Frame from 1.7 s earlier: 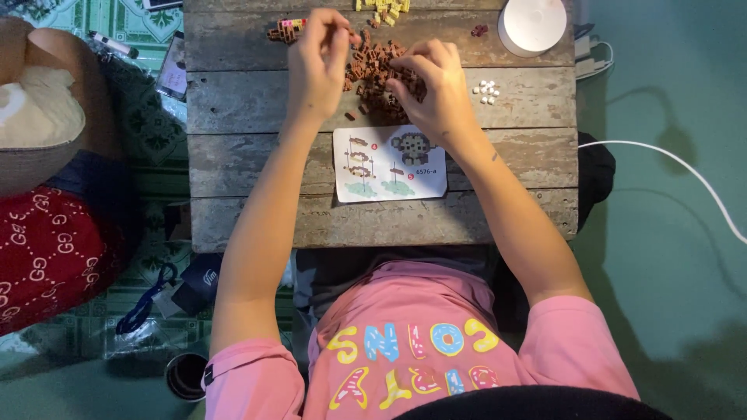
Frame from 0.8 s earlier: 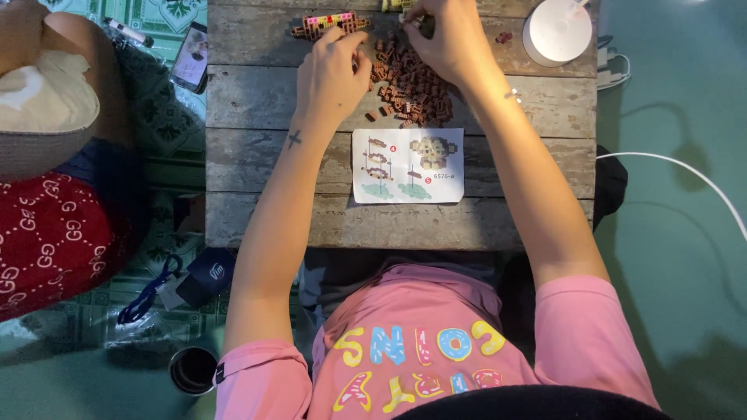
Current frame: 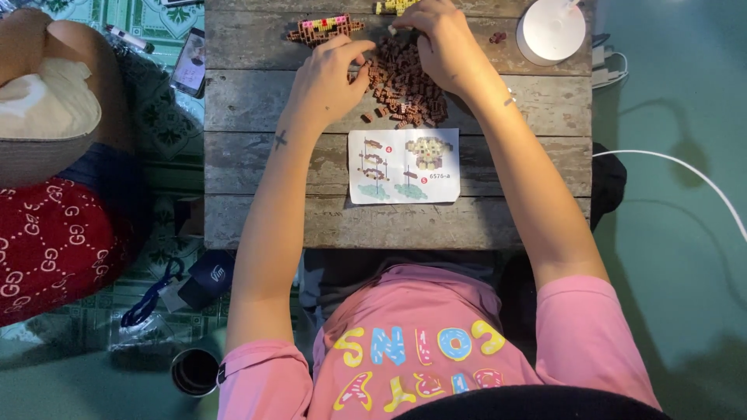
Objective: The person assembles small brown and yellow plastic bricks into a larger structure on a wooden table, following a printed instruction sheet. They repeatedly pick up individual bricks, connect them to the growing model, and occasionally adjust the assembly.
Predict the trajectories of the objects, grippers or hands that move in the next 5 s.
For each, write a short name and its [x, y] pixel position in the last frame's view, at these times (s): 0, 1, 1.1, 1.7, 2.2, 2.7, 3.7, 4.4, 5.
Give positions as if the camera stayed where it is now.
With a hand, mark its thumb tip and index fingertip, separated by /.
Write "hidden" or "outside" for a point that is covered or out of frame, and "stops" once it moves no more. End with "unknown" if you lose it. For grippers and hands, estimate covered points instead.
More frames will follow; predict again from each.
left hand: [364, 67]/[371, 44] [371, 123]/[373, 45] [364, 127]/[372, 44] [399, 133]/[393, 38] [397, 120]/[389, 40] [370, 71]/[387, 38] [412, 78]/[417, 68] [419, 74]/[420, 62] [400, 54]/[404, 42]
right hand: [428, 39]/[400, 24] [429, 118]/[416, 45] [431, 126]/[424, 50] [420, 124]/[415, 66] [423, 113]/[418, 69] [409, 164]/[406, 149] [431, 80]/[432, 83] [438, 79]/[437, 83] [413, 102]/[422, 96]

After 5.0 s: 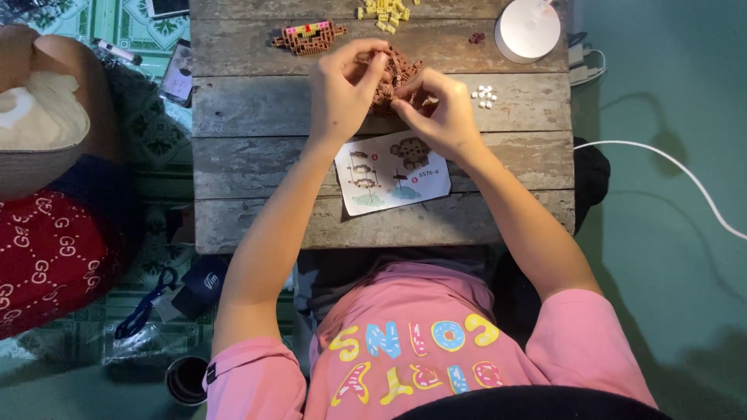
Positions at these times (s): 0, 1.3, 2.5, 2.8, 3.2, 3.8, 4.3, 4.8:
left hand: [381, 57]/[385, 46] [374, 67]/[381, 63] [398, 85]/[401, 78] [382, 83]/[394, 50] [380, 84]/[402, 55] [383, 68]/[386, 61] [385, 71]/[377, 56] [386, 72]/[379, 60]
right hand: [397, 104]/[405, 98] [400, 105]/[393, 93] [419, 71]/[422, 70] [400, 87]/[401, 71] [396, 97]/[395, 81] [402, 86]/[397, 79] [403, 79]/[406, 73] [399, 87]/[398, 81]

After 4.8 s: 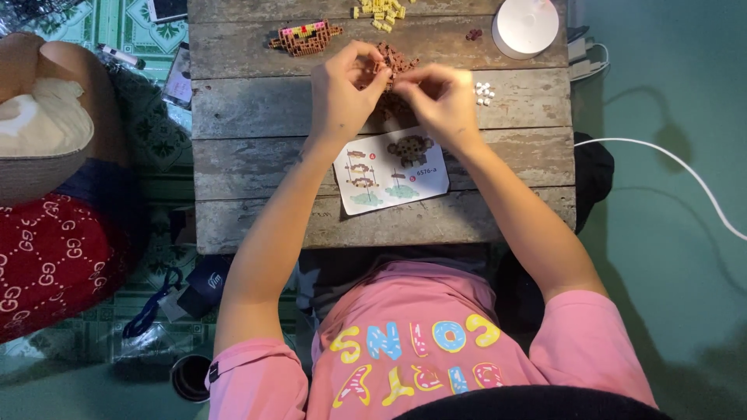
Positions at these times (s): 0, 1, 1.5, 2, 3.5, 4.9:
brown, pink and yellow brick model: [306, 39] [306, 39] [306, 39] [306, 39] [306, 39] [388, 67]
left hand: [386, 70]/[378, 59] [376, 62]/[383, 44] [389, 75]/[393, 65] [386, 75]/[388, 60] [389, 83]/[392, 72] [397, 88]/[392, 48]
right hand: [399, 85]/[398, 80] [402, 78]/[402, 67] [404, 79]/[404, 74] [399, 86]/[400, 67] [403, 87]/[407, 84] [419, 70]/[419, 56]

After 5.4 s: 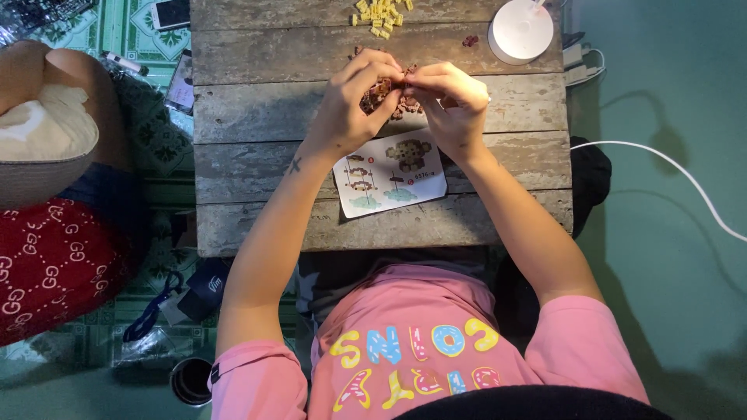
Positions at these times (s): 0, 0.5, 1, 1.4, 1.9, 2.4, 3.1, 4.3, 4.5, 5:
brown, pink and yellow brick model: [385, 82] [385, 83] [369, 82] [312, 72] [286, 84] stops
flat brown and yellow brick section: hidden hidden [404, 91] [383, 79] [381, 83] [383, 95] [355, 62] [361, 60] [347, 54] [380, 70]
left hand: [397, 93]/[397, 79] [395, 89]/[397, 81] [379, 71]/[386, 67] [299, 25]/[301, 26] [363, 74]/[370, 57] [394, 108]/[397, 95] [362, 49]/[342, 40] [377, 70]/[366, 50] [370, 61]/[356, 46] [385, 77]/[389, 49]
right hand: [407, 90]/[408, 78] [406, 91]/[412, 79] [420, 84]/[423, 78] [428, 80]/[431, 71] [412, 88]/[411, 80] [422, 82]/[422, 76] [394, 86]/[395, 74] [390, 80]/[396, 79] [384, 92]/[387, 91] [413, 55]/[411, 42]

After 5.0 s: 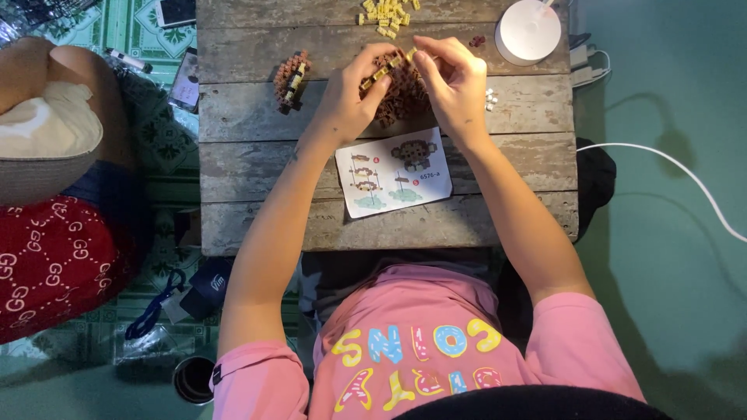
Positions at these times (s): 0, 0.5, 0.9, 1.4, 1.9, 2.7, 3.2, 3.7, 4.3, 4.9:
flat brown and yellow brick section: [384, 70] [373, 76] [341, 58] [345, 55] [367, 74] [390, 57] [418, 77] [418, 59] [417, 79] [412, 76]
left hand: [388, 76]/[393, 49] [391, 75]/[387, 61] [361, 52]/[355, 39] [361, 48]/[358, 39] [385, 72]/[385, 63] [375, 60]/[381, 40] [399, 87]/[402, 45] [375, 65]/[388, 56] [387, 75]/[387, 70] [385, 72]/[384, 68]
right hand: [417, 55]/[415, 42] [405, 69]/[405, 70] [421, 52]/[414, 45] [398, 18]/outside [398, 68]/[397, 62] [414, 58]/[420, 44] [402, 73]/[402, 64] [410, 60]/[410, 49] [398, 77]/[399, 64] [397, 73]/[400, 64]

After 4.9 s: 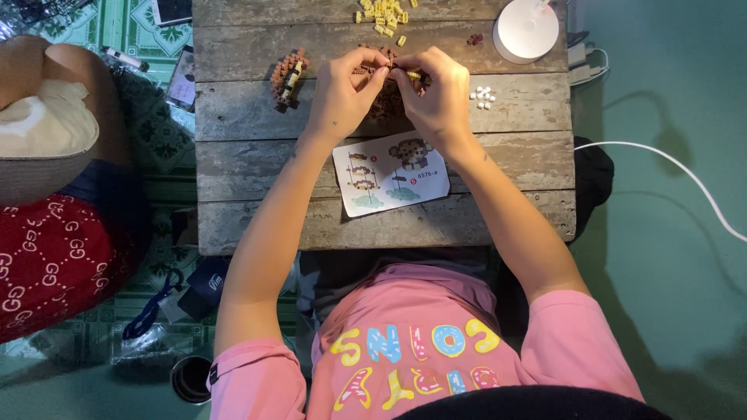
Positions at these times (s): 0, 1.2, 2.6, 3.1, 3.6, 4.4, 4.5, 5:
flat brown and yellow brick section: [411, 73] [445, 57] [394, 70] [369, 55] [378, 63] [370, 59] [372, 59] [363, 58]
left hand: [384, 69]/[383, 65] [400, 89]/[402, 85] [392, 78]/[395, 65] [373, 50]/[374, 37] [385, 68]/[380, 52] [377, 59]/[368, 50] [378, 58]/[372, 50] [378, 58]/[375, 47]
right hand: [397, 70]/[399, 61] [429, 47]/[432, 38] [408, 73]/[406, 64] [406, 71]/[398, 59] [397, 85]/[398, 78] [459, 47]/[469, 36] [430, 57]/[440, 42] [391, 79]/[399, 73]

